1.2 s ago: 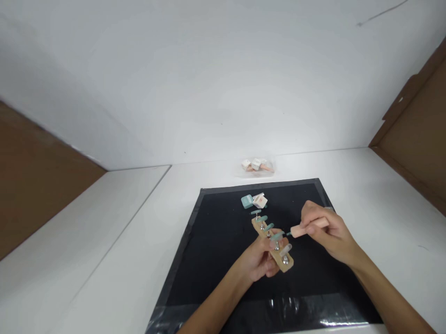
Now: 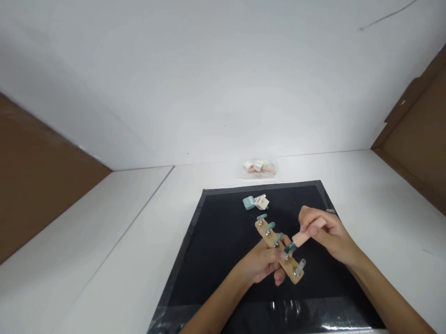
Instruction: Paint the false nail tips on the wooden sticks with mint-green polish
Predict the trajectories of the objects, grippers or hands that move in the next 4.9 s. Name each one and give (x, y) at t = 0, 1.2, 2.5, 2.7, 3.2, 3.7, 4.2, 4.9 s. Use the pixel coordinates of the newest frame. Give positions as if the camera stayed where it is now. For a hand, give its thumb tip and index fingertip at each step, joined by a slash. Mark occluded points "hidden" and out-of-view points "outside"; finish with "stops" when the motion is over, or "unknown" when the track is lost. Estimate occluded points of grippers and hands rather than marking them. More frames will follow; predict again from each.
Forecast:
wooden stand with false nail tips: (279, 250) (289, 256) (290, 256) (293, 256) (289, 255) (279, 243) (280, 244) (306, 269)
pink-handled polish brush: (307, 232) (303, 217) (301, 220) (301, 220) (308, 214) (317, 219) (314, 219) (321, 203)
left hand: (289, 256)/(288, 254) (292, 258)/(290, 252) (293, 258)/(293, 253) (295, 260)/(292, 257) (292, 258)/(288, 249) (291, 241)/(285, 235) (295, 243)/(286, 239) (316, 272)/(299, 257)
right hand: (310, 227)/(304, 235) (296, 225)/(292, 225) (291, 235)/(296, 229) (291, 237)/(297, 230) (298, 228)/(303, 219) (320, 219)/(310, 222) (311, 214)/(307, 223) (316, 195)/(312, 205)

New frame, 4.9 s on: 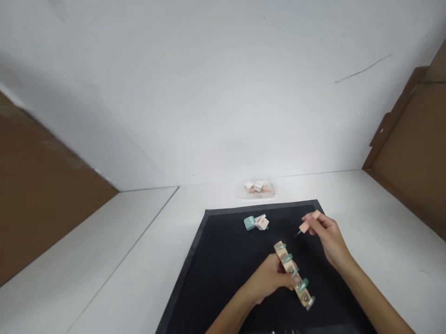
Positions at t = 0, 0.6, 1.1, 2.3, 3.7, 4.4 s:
wooden stand with false nail tips: (293, 275) (303, 285) (303, 289) stops
pink-handled polish brush: (309, 222) (311, 225) (316, 229) (297, 255) (289, 258) (289, 251)
mint-green polish bottle with white tag: (256, 223) (256, 223) (256, 223) (255, 230) (258, 229) (263, 232)
left hand: (307, 284)/(294, 272) (306, 289)/(300, 285) (267, 249)/(271, 244) (255, 233)/(262, 218) (257, 231)/(261, 218) (265, 237)/(268, 218)
right hand: (304, 215)/(303, 223) (306, 217)/(304, 226) (310, 220)/(310, 233) (296, 256)/(288, 252) (288, 262)/(277, 259) (287, 253)/(276, 247)

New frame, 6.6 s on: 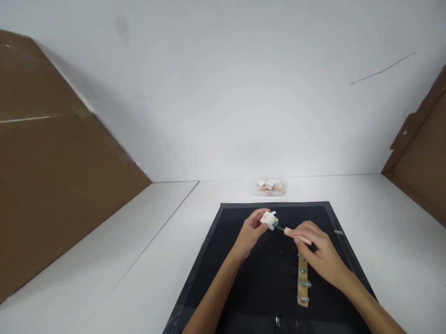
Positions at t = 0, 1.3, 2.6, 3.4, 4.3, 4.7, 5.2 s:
pink-handled polish brush: (297, 236) (305, 226) (303, 225) (305, 224) (305, 224) (304, 223) (309, 220)
left hand: (271, 223)/(270, 211) (273, 218)/(279, 209) (272, 218)/(279, 213) (275, 215)/(278, 210) (275, 222)/(280, 214) (275, 219)/(277, 211) (273, 238)/(293, 223)
right hand: (297, 236)/(284, 233) (303, 224)/(297, 224) (301, 223)/(295, 223) (303, 223)/(296, 222) (303, 223)/(296, 223) (302, 222)/(296, 223) (307, 219)/(301, 217)

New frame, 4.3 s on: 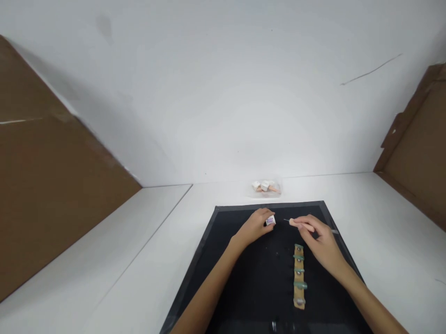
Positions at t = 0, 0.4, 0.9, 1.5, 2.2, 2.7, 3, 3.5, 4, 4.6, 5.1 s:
wooden stand with false nail tips: (299, 276) (299, 276) (299, 276) (295, 265) (270, 231) (263, 229) (251, 242) (251, 234) (252, 239) (258, 244) (256, 242)
pink-handled polish brush: (301, 225) (300, 224) (305, 221) (314, 212) (290, 221) (284, 220) (274, 228) (281, 226) (296, 223) (293, 230) (296, 230)
left hand: (272, 223)/(276, 215) (271, 220)/(274, 212) (270, 241)/(290, 225) (284, 265)/(289, 239) (258, 231)/(254, 212) (260, 240)/(261, 220) (267, 249)/(274, 236) (268, 235)/(270, 231) (272, 245)/(274, 238) (277, 254)/(280, 250) (275, 252)/(278, 246)
right hand: (299, 224)/(293, 224) (299, 223)/(292, 224) (303, 220)/(297, 218) (311, 211)/(306, 209) (290, 222)/(288, 216) (285, 224)/(285, 215) (274, 232)/(272, 225) (280, 224)/(278, 224) (292, 225)/(293, 225) (291, 230)/(290, 232) (294, 225)/(293, 232)

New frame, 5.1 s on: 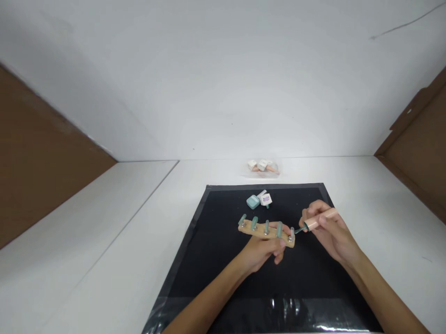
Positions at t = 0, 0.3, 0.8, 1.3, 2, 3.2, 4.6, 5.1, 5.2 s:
wooden stand with false nail tips: (266, 232) (268, 235) (271, 235) (272, 238) (272, 238) (273, 241) stops
pink-handled polish brush: (319, 220) (317, 224) (316, 225) (316, 225) (318, 226) (319, 223) (309, 228) (306, 225) (308, 220)
left hand: (290, 243)/(290, 234) (291, 246)/(291, 239) (295, 250)/(295, 244) (295, 253)/(295, 246) (291, 255)/(293, 245) (293, 260)/(294, 252) (296, 260)/(296, 253) stops
right hand: (320, 215)/(313, 220) (316, 222)/(312, 229) (313, 227)/(313, 237) (313, 226)/(312, 237) (319, 230)/(316, 238) (317, 224)/(316, 234) (306, 223)/(305, 231) (300, 222)/(307, 235) (302, 217)/(307, 230)

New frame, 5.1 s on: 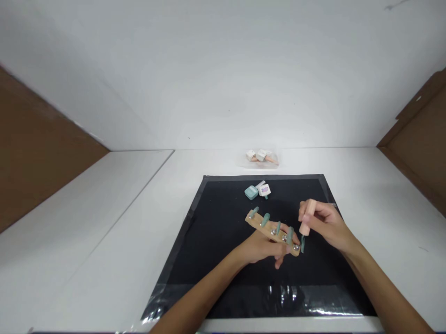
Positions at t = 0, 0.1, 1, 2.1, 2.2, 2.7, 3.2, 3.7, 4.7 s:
right hand: (301, 215)/(308, 228) (303, 209)/(308, 223) (303, 213)/(307, 225) (302, 217)/(307, 227) (301, 212)/(308, 224) (311, 212)/(307, 220) (308, 211)/(307, 221) (309, 212)/(307, 221) (304, 216)/(303, 224)

